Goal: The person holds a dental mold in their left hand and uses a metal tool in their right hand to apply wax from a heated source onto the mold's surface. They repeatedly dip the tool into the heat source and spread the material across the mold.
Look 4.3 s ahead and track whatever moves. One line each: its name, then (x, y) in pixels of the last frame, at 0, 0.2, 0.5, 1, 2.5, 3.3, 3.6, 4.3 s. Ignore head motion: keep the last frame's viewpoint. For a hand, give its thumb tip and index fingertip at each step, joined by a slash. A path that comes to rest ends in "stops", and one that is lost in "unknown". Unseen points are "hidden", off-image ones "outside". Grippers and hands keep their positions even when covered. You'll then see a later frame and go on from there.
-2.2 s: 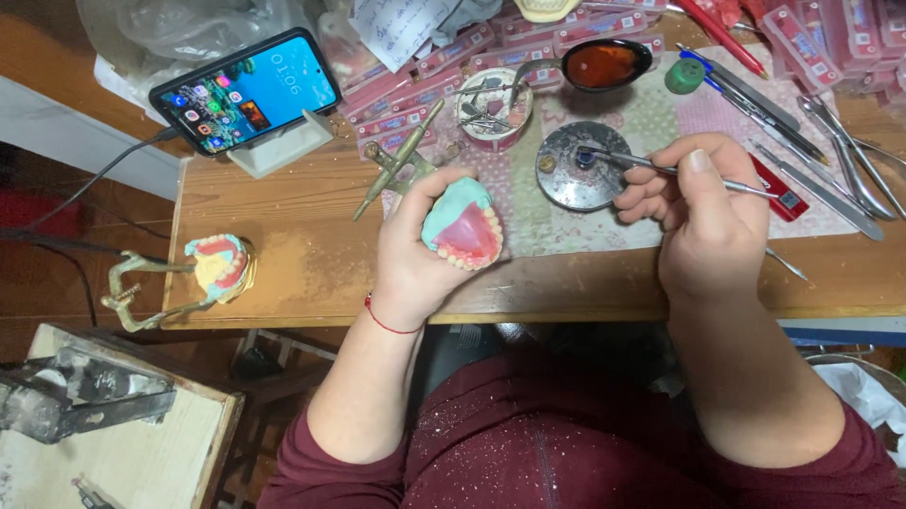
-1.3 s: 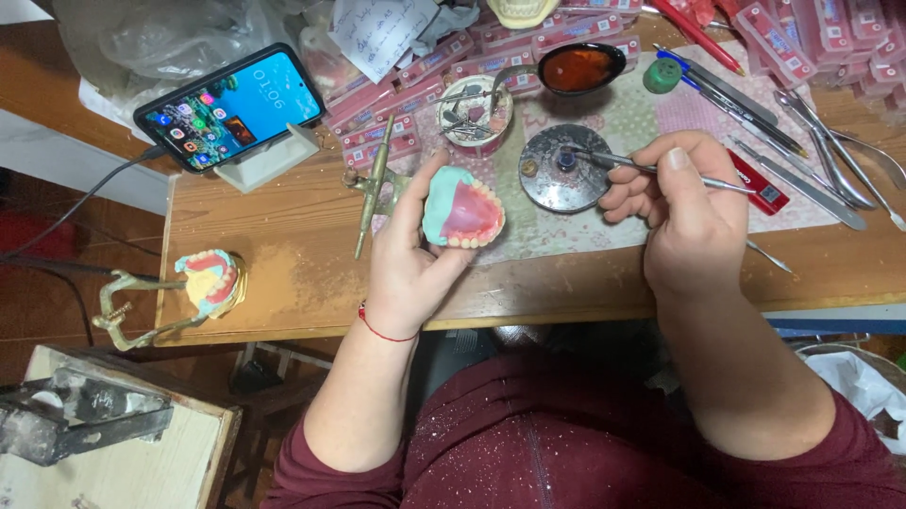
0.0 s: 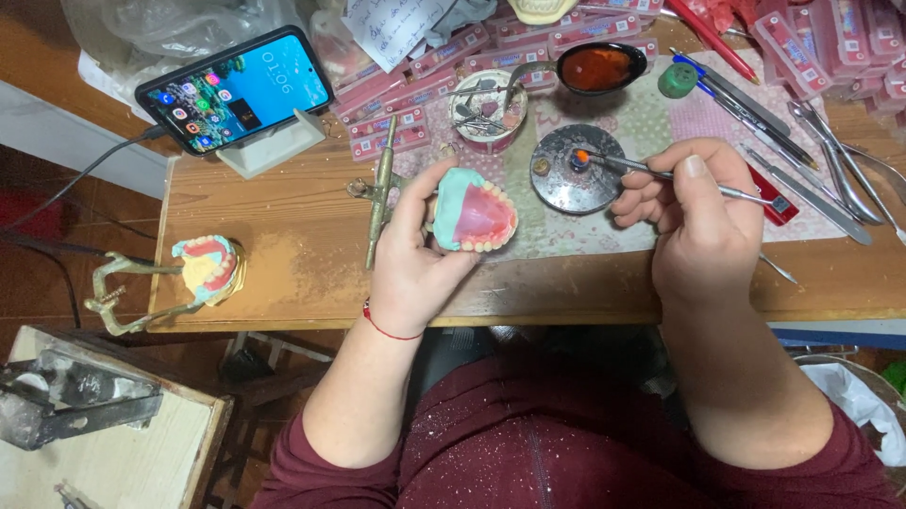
metal wax spatula: (677, 178) (675, 178) (674, 179) (668, 178) (617, 255) (589, 257) (582, 256) (579, 262)
left hand: (482, 245)/(451, 162) (485, 245)/(451, 162) (485, 246)/(450, 163) (479, 245)/(448, 160) (487, 241)/(442, 164) (501, 250)/(452, 167) (501, 251)/(451, 167) (494, 245)/(451, 165)
right hand: (692, 160)/(667, 164) (692, 160)/(664, 164) (692, 160)/(666, 165) (690, 162)/(662, 165) (642, 241)/(603, 245) (603, 260)/(566, 263) (604, 259)/(569, 261) (591, 263)/(561, 257)

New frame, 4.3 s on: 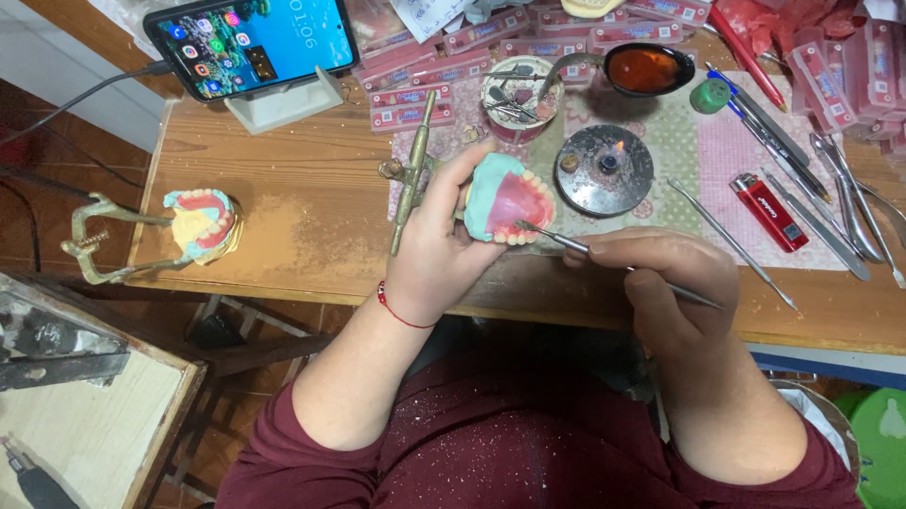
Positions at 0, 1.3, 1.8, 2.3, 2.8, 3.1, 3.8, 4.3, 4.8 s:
metal wax spatula: (620, 263) (601, 279) (600, 287) (600, 281) (602, 272) (619, 259) (628, 262) (617, 284) (614, 284)
right hand: (634, 266)/(599, 256) (598, 291)/(590, 270) (600, 300)/(588, 275) (597, 298)/(587, 270) (599, 285)/(587, 260) (616, 269)/(599, 251) (629, 266)/(609, 256) (621, 287)/(604, 270) (613, 295)/(597, 271)

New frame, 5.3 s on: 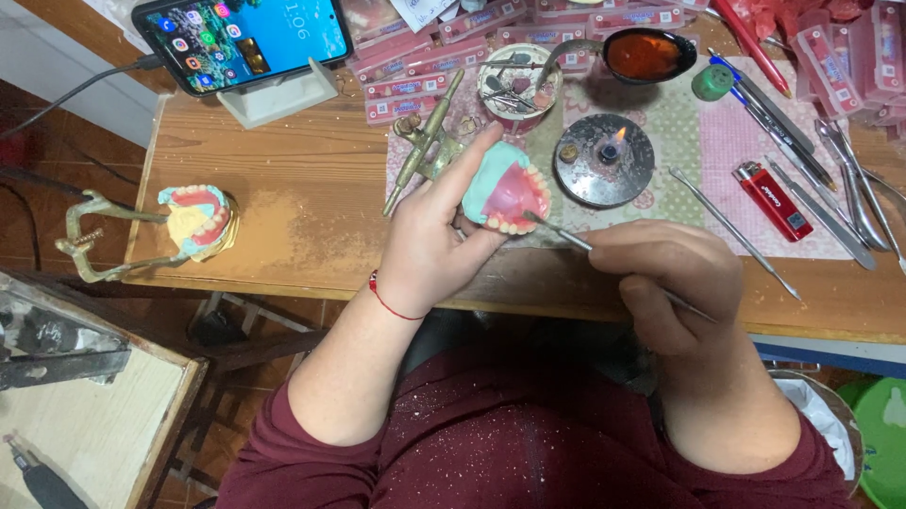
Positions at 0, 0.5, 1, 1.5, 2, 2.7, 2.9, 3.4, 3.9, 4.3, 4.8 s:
upper denture mold on brass articulator arm: (495, 185) (503, 197) (499, 196) (496, 193) (507, 181) (587, 234) (604, 238) (596, 271) (526, 192) (523, 166) (526, 174)
metal wax spatula: (619, 266) (638, 248) (631, 268) (643, 263) (717, 167) (674, 202) (699, 200) (669, 218) (737, 185) (712, 172) (717, 171)
left hand: (512, 228)/(496, 126) (510, 242)/(516, 142) (500, 239)/(511, 142) (499, 241)/(509, 139) (527, 223)/(510, 122) (575, 259)/(566, 166) (577, 303)/(589, 241) (493, 327)/(544, 160) (490, 241)/(485, 150) (499, 205)/(481, 132) (499, 210)/(483, 141)
right hand: (621, 275)/(605, 258) (647, 254)/(616, 245) (648, 272)/(619, 260) (645, 270)/(621, 255) (741, 154)/(711, 153) (571, 288)/(660, 229) (584, 284)/(679, 235) (581, 302)/(656, 256) (731, 179)/(707, 133) (710, 162)/(688, 151) (748, 159)/(706, 153)

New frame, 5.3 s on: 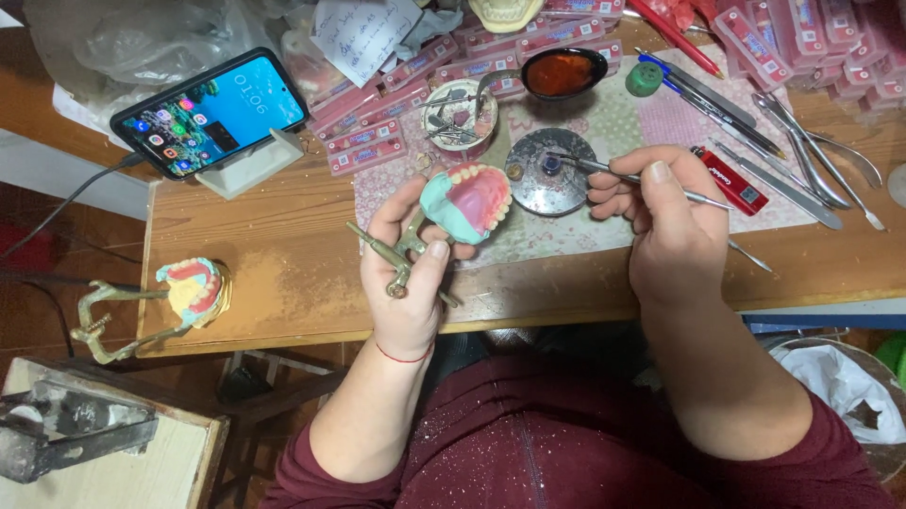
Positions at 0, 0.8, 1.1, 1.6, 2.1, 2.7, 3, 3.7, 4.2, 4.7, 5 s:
metal wax spatula: (640, 181) (631, 184) (624, 190) (626, 188) (627, 188) (623, 188) (624, 190) (624, 190) (558, 263) stops
left hand: (438, 243)/(419, 188) (437, 241)/(420, 185) (437, 245)/(420, 189) (439, 248)/(424, 189) (436, 247)/(422, 190) (435, 244)/(418, 190) (434, 243)/(418, 189) (430, 242)/(414, 186) (423, 240)/(415, 185) stops
right hand: (659, 164)/(626, 164) (646, 175)/(621, 169) (642, 179)/(618, 173) (644, 178)/(620, 179) (646, 177)/(620, 175) (643, 177)/(616, 173) (642, 179)/(615, 175) (644, 181)/(617, 178) (560, 270)/(537, 254) (559, 278)/(538, 266) (565, 273)/(539, 262)

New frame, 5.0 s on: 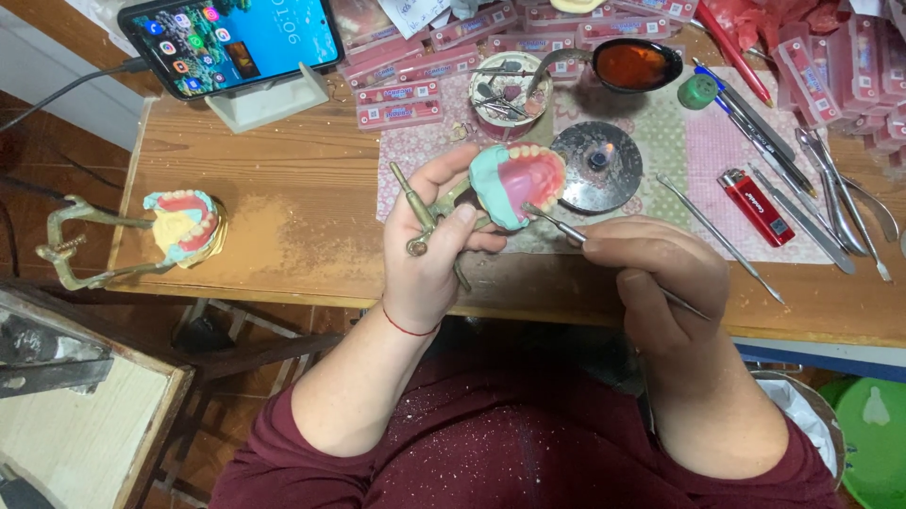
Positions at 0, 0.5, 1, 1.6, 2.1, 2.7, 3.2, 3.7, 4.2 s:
metal wax spatula: (617, 262) (622, 261) (615, 257) (621, 270) (586, 275) (558, 275) (590, 265) (623, 253) (623, 256)
left hand: (466, 207)/(465, 150) (467, 206)/(468, 150) (472, 207)/(469, 152) (470, 206)/(467, 148) (462, 202)/(464, 146) (450, 190)/(468, 142) (458, 199)/(466, 141) (460, 202)/(461, 144) (467, 204)/(464, 149)
right hand: (625, 267)/(597, 251) (625, 258)/(599, 245) (621, 259)/(597, 244) (619, 272)/(600, 252) (587, 290)/(575, 267) (551, 295)/(544, 276) (587, 281)/(578, 258) (626, 267)/(601, 245) (627, 260)/(604, 246)

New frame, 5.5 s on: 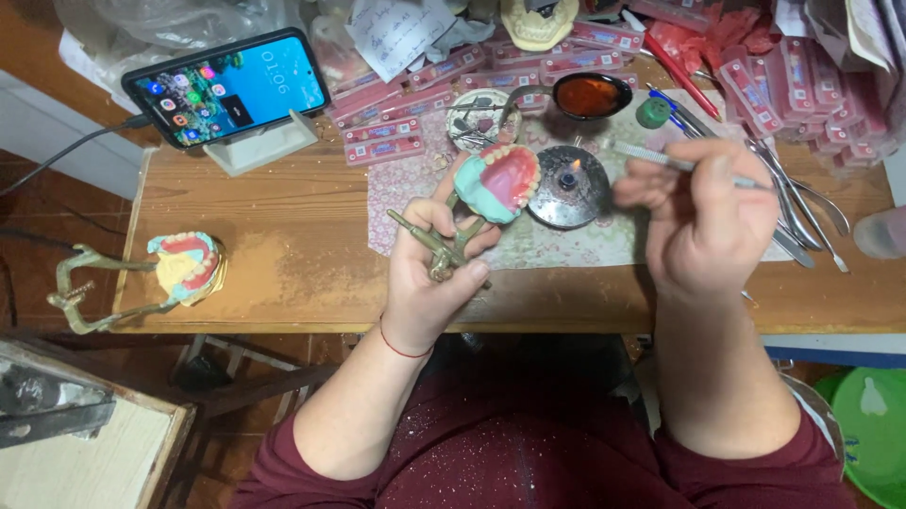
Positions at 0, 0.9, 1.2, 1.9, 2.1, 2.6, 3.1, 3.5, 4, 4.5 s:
metal wax spatula: (685, 164) (619, 228) (613, 234) (611, 220) (599, 226) (600, 239) (603, 249) (597, 232) (610, 248) (690, 143)
right hand: (712, 156)/(670, 159) (641, 232)/(612, 231) (637, 235)/(608, 234) (621, 228)/(601, 221) (613, 233)/(593, 223) (614, 245)/(596, 236) (607, 250)/(591, 241) (602, 241)/(588, 225) (623, 250)/(600, 238) (712, 143)/(687, 142)

